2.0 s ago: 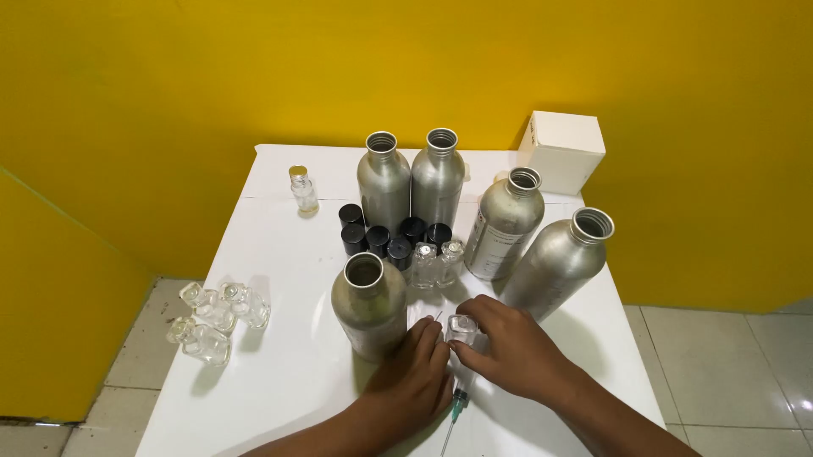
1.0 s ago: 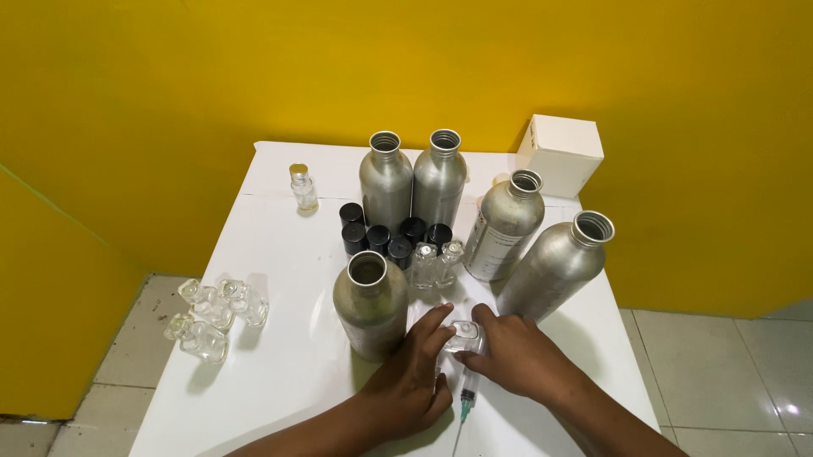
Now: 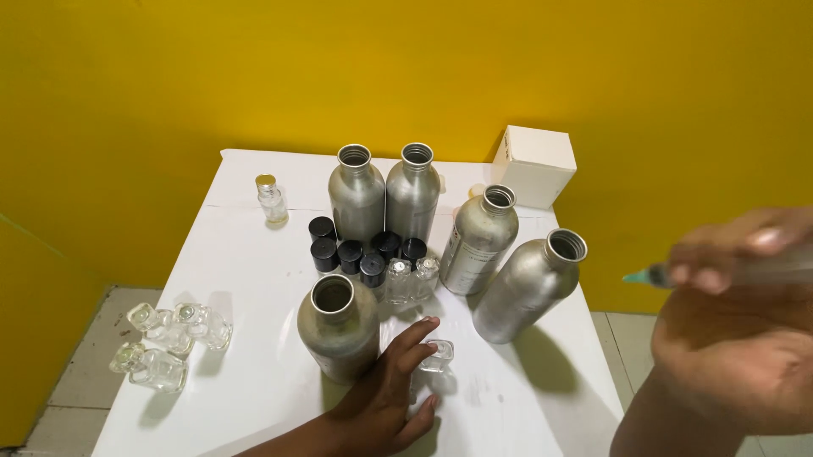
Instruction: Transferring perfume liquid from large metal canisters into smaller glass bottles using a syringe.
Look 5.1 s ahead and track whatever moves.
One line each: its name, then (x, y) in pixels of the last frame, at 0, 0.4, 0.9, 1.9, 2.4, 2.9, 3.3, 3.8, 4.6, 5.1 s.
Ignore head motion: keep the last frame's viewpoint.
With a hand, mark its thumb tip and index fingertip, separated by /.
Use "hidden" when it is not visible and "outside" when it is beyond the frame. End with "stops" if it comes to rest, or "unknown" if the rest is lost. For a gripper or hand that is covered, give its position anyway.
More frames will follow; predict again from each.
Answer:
plastic syringe with green needle hub: (730, 272) (650, 200) (587, 205) (590, 202) (594, 199) (591, 210) (585, 201) (571, 209) (572, 207) (571, 218)
small clear glass perfume bottle: (436, 357) (438, 356) (439, 357) (467, 386) (459, 424) (455, 417) (459, 409) (459, 424) (436, 385) (442, 387)
spray pump with dip tube: hidden hidden hidden hidden (415, 377) (402, 357) (397, 352) (397, 348) (437, 339) (453, 347)
left hand: (436, 405)/(435, 348) (437, 407)/(440, 352) (457, 416)/(454, 367) (451, 402)/(473, 373) (445, 439)/(471, 410) (453, 432)/(466, 399) (459, 425)/(465, 390) (456, 437)/(466, 399) (436, 387)/(446, 366) (448, 397)/(455, 366)
right hand: outside/(765, 257) (713, 184)/(683, 159) (606, 167)/(587, 171) (603, 165)/(579, 160) (605, 174)/(584, 174) (609, 190)/(592, 183) (598, 174)/(586, 178) (576, 174)/(567, 177) (590, 182)/(569, 180) (573, 184)/(568, 190)

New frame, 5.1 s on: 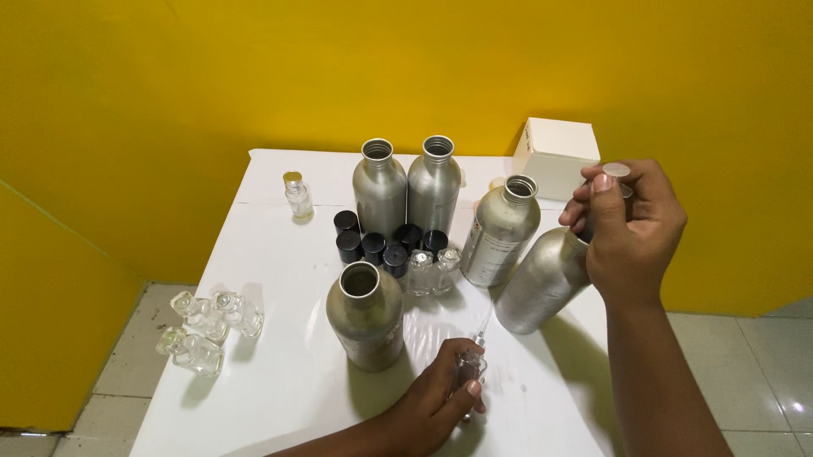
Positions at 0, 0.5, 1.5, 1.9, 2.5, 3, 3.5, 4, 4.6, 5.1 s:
plastic syringe with green needle hub: (601, 203) (615, 199) (616, 188) stops
spray pump with dip tube: (479, 338) (485, 342) (483, 340) (482, 341) (458, 305) stops
left hand: (475, 386)/(481, 356) (481, 402)/(482, 359) (475, 395)/(478, 356) stops
right hand: (601, 171)/(597, 178) (623, 169)/(600, 163) (626, 156)/(606, 163) (629, 158)/(606, 158) (631, 163)/(611, 165) stops

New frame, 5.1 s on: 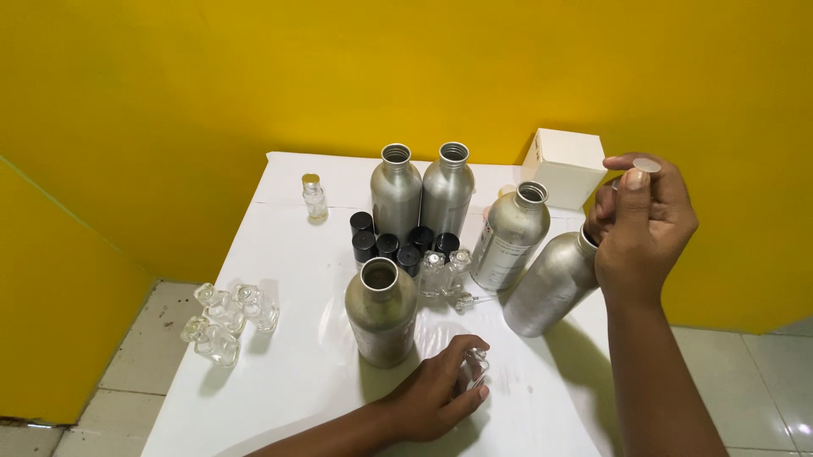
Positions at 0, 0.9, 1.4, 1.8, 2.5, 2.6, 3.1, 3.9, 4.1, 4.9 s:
plastic syringe with green needle hub: (622, 194) (617, 196) (620, 195) (715, 221) (605, 253) (585, 266) (561, 267) (541, 279) (537, 278) (709, 230)
left hand: (480, 391)/(483, 350) (481, 390)/(483, 349) (484, 386)/(483, 351) (484, 383)/(480, 357) (481, 377)/(479, 359) (480, 378)/(480, 356) (477, 375)/(478, 354) (481, 391)/(482, 355) (479, 389)/(480, 354) (476, 389)/(477, 369)
right hand: (635, 168)/(614, 170) (627, 166)/(609, 165) (632, 167)/(611, 167) (716, 211)/(728, 176) (698, 211)/(630, 265) (664, 219)/(603, 278) (627, 228)/(573, 281) (583, 242)/(559, 285) (577, 242)/(554, 284) (644, 217)/(650, 210)

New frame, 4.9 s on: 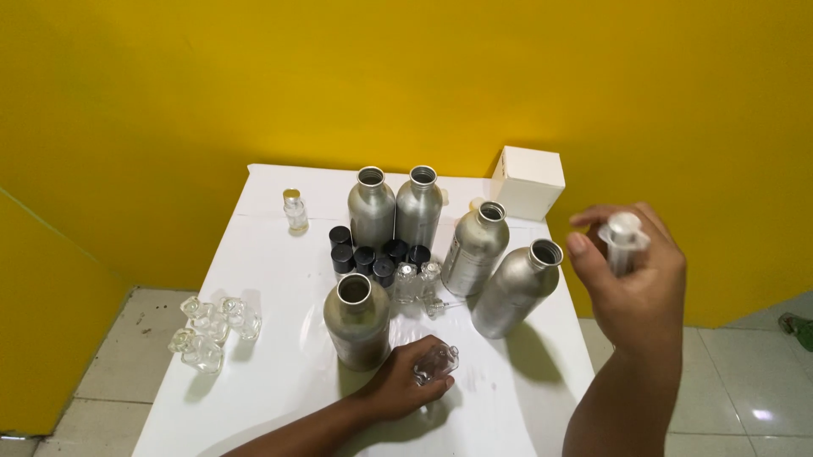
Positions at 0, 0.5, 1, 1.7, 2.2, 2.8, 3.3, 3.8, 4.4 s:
plastic syringe with green needle hub: (621, 248) (544, 264) (515, 312) (639, 306) (551, 270) (547, 266) (558, 269) (555, 263) (559, 253)
small clear glass perfume bottle: (434, 364) (433, 355) (430, 345) (434, 350) (437, 364) (438, 370) (433, 365) stops
large aluminium canister: (516, 289) (505, 301) (487, 334) (497, 339) stops
left hand: (446, 384)/(448, 366) (446, 375)/(446, 354) (448, 360)/(444, 339) (449, 368)/(449, 345) (449, 380)/(449, 364) (438, 389)/(453, 351) (445, 381)/(451, 346) (450, 377)/(448, 359) (453, 374)/(448, 357)
right hand: (573, 237)/(579, 230) (511, 287)/(533, 252) (497, 331)/(504, 297) (695, 344)/(645, 274) (575, 262)/(564, 236) (563, 252)/(538, 248) (577, 243)/(555, 233) (567, 234)/(544, 236) (568, 231)/(548, 224)

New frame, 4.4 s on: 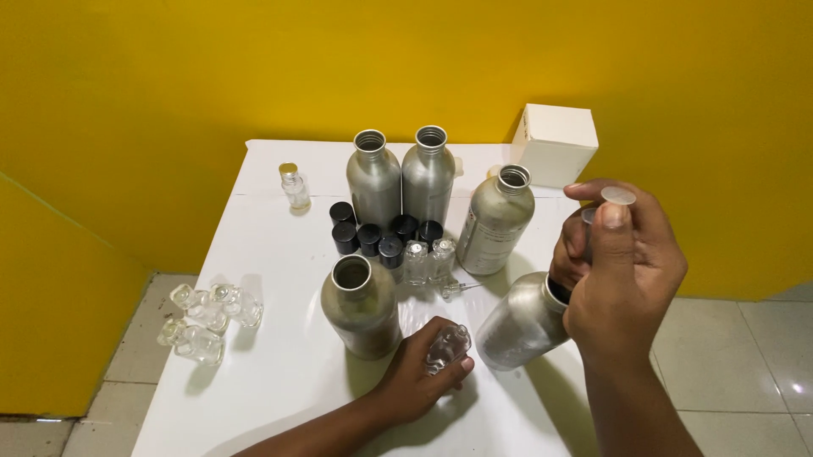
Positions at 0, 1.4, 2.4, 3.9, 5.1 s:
plastic syringe with green needle hub: (594, 228) (605, 236) hidden (515, 306) (532, 318)
small clear glass perfume bottle: (446, 349) (440, 340) (443, 336) (447, 359) (456, 365)
large aluminium canister: (523, 320) (521, 320) (489, 357) stops
left hand: (469, 363)/(464, 344) (464, 357)/(457, 339) (452, 355)/(451, 323) (460, 380)/(447, 332) (457, 392)/(460, 347)
right hand: (607, 201)/(580, 193) (633, 203)/(593, 183) unknown

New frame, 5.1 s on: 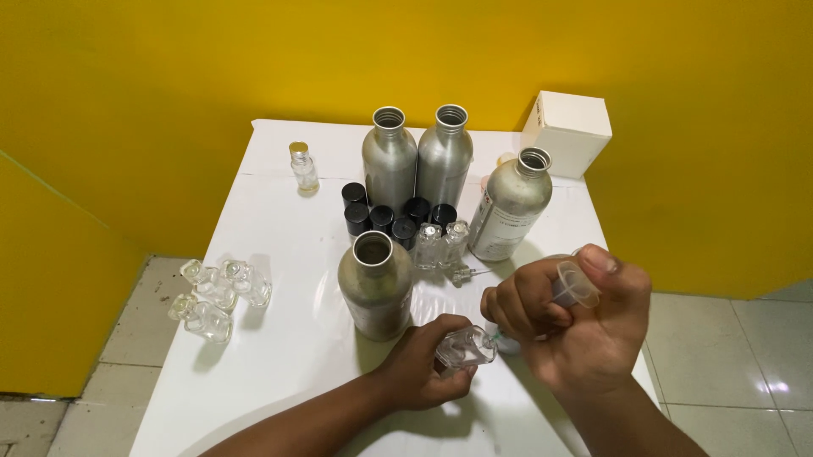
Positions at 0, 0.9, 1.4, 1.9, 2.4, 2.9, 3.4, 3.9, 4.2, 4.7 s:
plastic syringe with green needle hub: (559, 294) (727, 246) (638, 209) (626, 213) (637, 213) (652, 213) (739, 253) (766, 266) (718, 271) (595, 280)
large aluminium canister: (521, 330) (521, 330) (521, 330) (543, 299) stops
right hand: (601, 260)/(578, 323) outside/(771, 227) (683, 180)/(684, 166) (640, 183)/(609, 176) (661, 182)/(623, 175) (686, 182)/(645, 171) outside/(803, 209) outside outside/(710, 266) (715, 265)/(600, 311)

